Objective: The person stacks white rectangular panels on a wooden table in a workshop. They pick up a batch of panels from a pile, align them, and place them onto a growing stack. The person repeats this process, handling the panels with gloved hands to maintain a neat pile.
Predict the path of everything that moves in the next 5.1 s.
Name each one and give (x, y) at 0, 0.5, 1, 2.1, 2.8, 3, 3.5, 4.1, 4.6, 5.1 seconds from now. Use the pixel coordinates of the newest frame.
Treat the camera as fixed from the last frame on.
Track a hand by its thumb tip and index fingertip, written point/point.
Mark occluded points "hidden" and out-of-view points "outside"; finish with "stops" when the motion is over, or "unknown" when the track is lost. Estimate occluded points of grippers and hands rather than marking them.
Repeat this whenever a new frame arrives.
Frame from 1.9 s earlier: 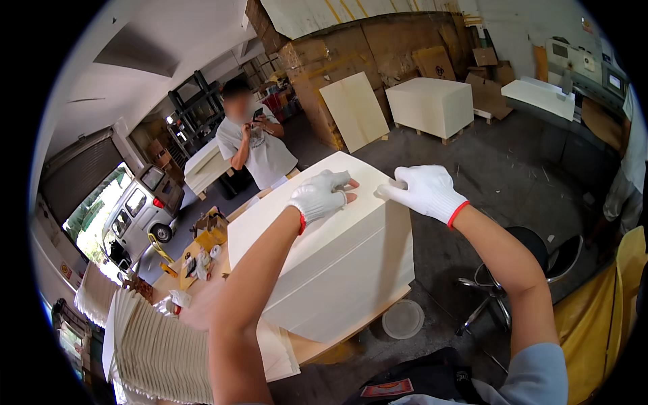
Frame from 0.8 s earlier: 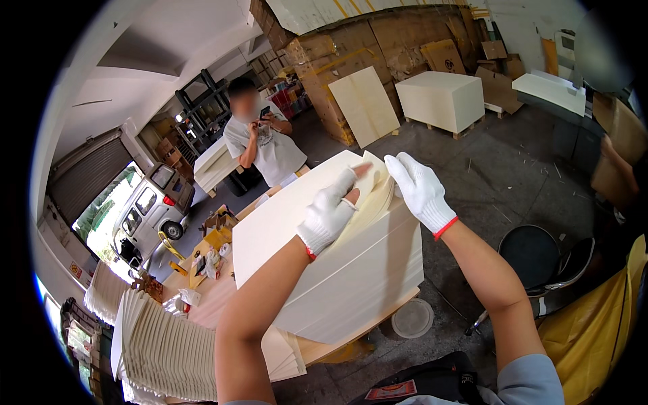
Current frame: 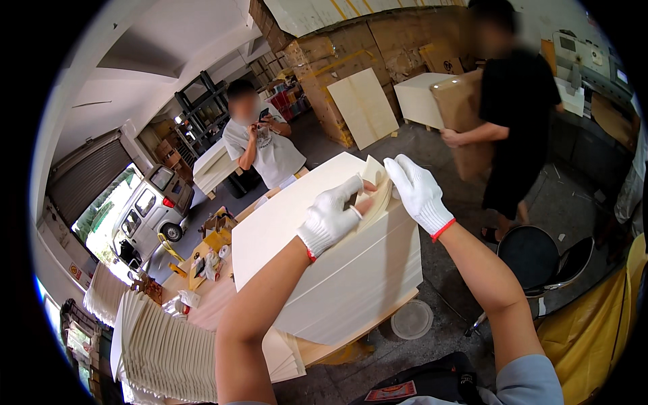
left hand: (364, 205)/(368, 189) (362, 201)/(368, 185) (368, 209)/(365, 192) (368, 206)/(368, 182) (371, 210)/(375, 192) (371, 208)/(374, 189) (375, 211)/(377, 191) (377, 212)/(377, 195) (370, 217)/(386, 194) (372, 202)/(374, 182)
right hand: (389, 161)/(396, 178) (389, 160)/(396, 178) (389, 161)/(395, 179) (387, 164)/(395, 181) (391, 166)/(397, 182) (391, 166)/(397, 181) (390, 168)/(396, 180) (391, 169)/(396, 180) (409, 161)/(411, 175) (390, 190)/(406, 183)

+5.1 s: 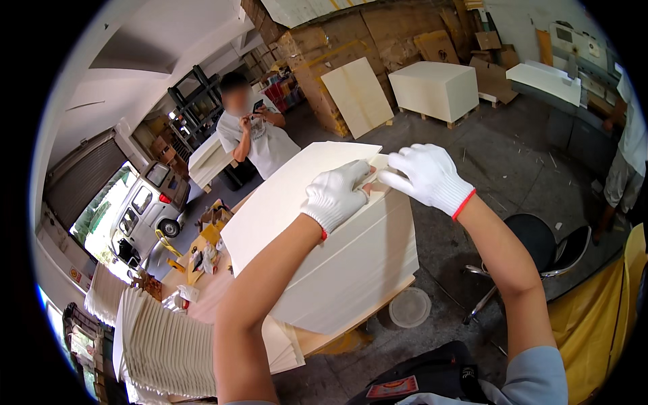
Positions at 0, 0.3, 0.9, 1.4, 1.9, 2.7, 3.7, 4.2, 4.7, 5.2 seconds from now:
left hand: (366, 187)/(368, 167) (367, 192)/(366, 171) (369, 195)/(372, 175) (366, 188)/(371, 171) (369, 196)/(371, 176) (366, 190)/(372, 173) (362, 204)/(376, 179) (364, 186)/(368, 168) (368, 197)/(369, 174) (364, 193)/(371, 176)
right hand: (384, 175)/(400, 168) (384, 153)/(386, 166) (386, 158)/(388, 161) (387, 155)/(390, 167) (389, 155)/(389, 164) (388, 156)/(393, 168) (399, 169)/(414, 180) (390, 182)/(409, 182) (388, 155)/(393, 169) (388, 158)/(391, 167)

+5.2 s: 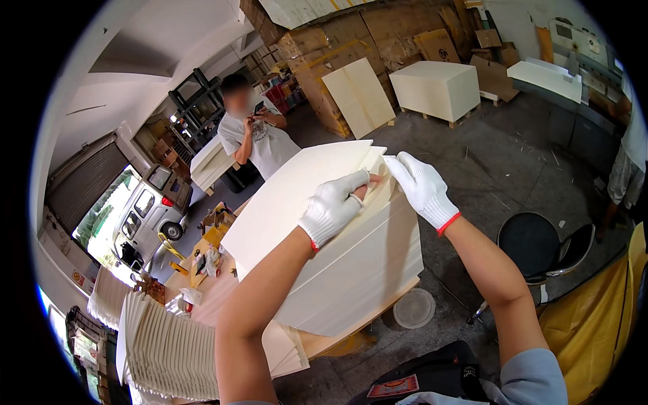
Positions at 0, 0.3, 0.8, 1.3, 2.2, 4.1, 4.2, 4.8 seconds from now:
batch of white paper sheets: (293, 198) (293, 198) (293, 198) (294, 198) (294, 198) (239, 298) (230, 300) (266, 336)
left hand: (367, 195)/(374, 178) (371, 198)/(374, 180) (370, 201)/(374, 182) (365, 193)/(374, 180) (375, 202)/(377, 182) (249, 369)/(243, 359) (245, 371)/(239, 362) (276, 365)/(274, 363)
right hand: (391, 159)/(393, 168) (391, 161)/(393, 167) (392, 160)/(392, 167) (391, 160)/(393, 167) (393, 161)/(400, 172) (301, 318)/(279, 300) (289, 334)/(268, 316) (281, 345)/(288, 345)

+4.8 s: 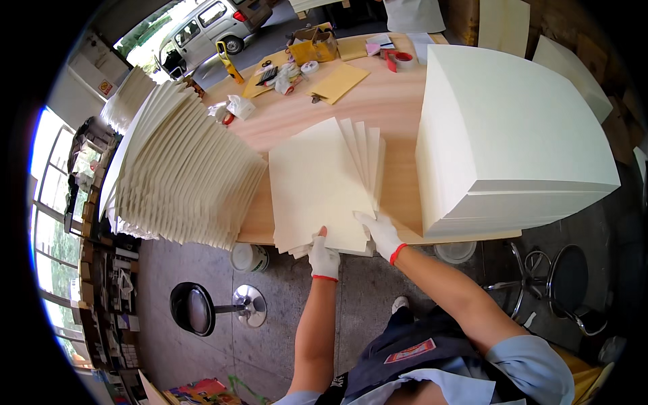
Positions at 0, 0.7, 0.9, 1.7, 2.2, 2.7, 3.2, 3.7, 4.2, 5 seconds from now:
batch of white paper sheets: (516, 116) (516, 116) (516, 116) (516, 116) (532, 97) stops
left hand: (321, 231)/(319, 227) (312, 242)/(317, 237) (351, 267)/(350, 254) (582, 142)/(580, 131) (597, 157)/(602, 142) (603, 157)/(607, 138) (597, 159)/(601, 144) (600, 170)/(598, 150) (597, 162)/(599, 148) (601, 156)/(616, 129)
right hand: (356, 214)/(357, 216) (388, 252)/(388, 259) (463, 283)/(461, 289) (613, 161)/(614, 169) (626, 147)/(611, 159) (625, 149)/(610, 158) (625, 150)/(610, 159) (625, 151)/(609, 159) (624, 150)/(610, 161) (619, 150)/(609, 159)

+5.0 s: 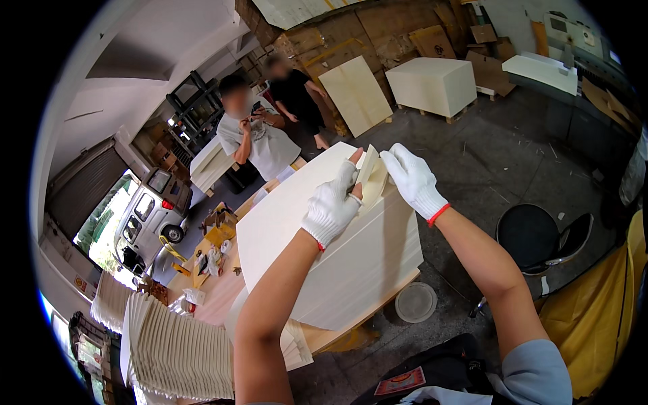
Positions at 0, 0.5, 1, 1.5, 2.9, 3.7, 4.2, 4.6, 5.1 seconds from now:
left hand: (360, 188)/(358, 149) (364, 178)/(360, 159) (371, 196)/(367, 167) (365, 189)/(369, 177) (374, 195)/(372, 178) (368, 177)/(365, 160) (374, 198)/(368, 173) (373, 196)/(371, 170) (367, 187)/(372, 177)

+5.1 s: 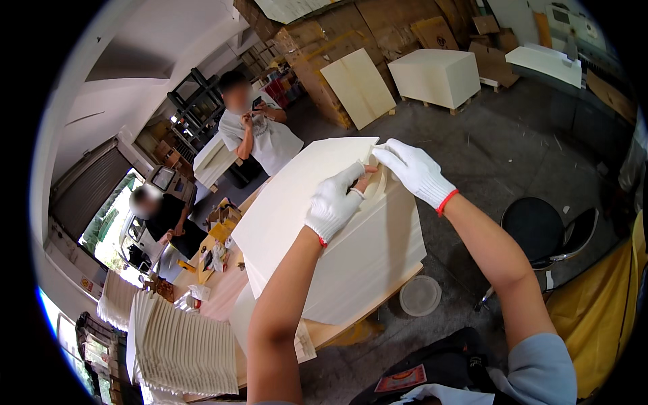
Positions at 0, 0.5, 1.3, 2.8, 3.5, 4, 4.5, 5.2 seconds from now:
left hand: (365, 182)/(370, 172) (364, 181)/(369, 164) (360, 182)/(369, 168) (373, 191)/(366, 169) (364, 181)/(371, 174) (372, 189)/(370, 174) (376, 191)/(373, 176) (368, 186)/(372, 173)

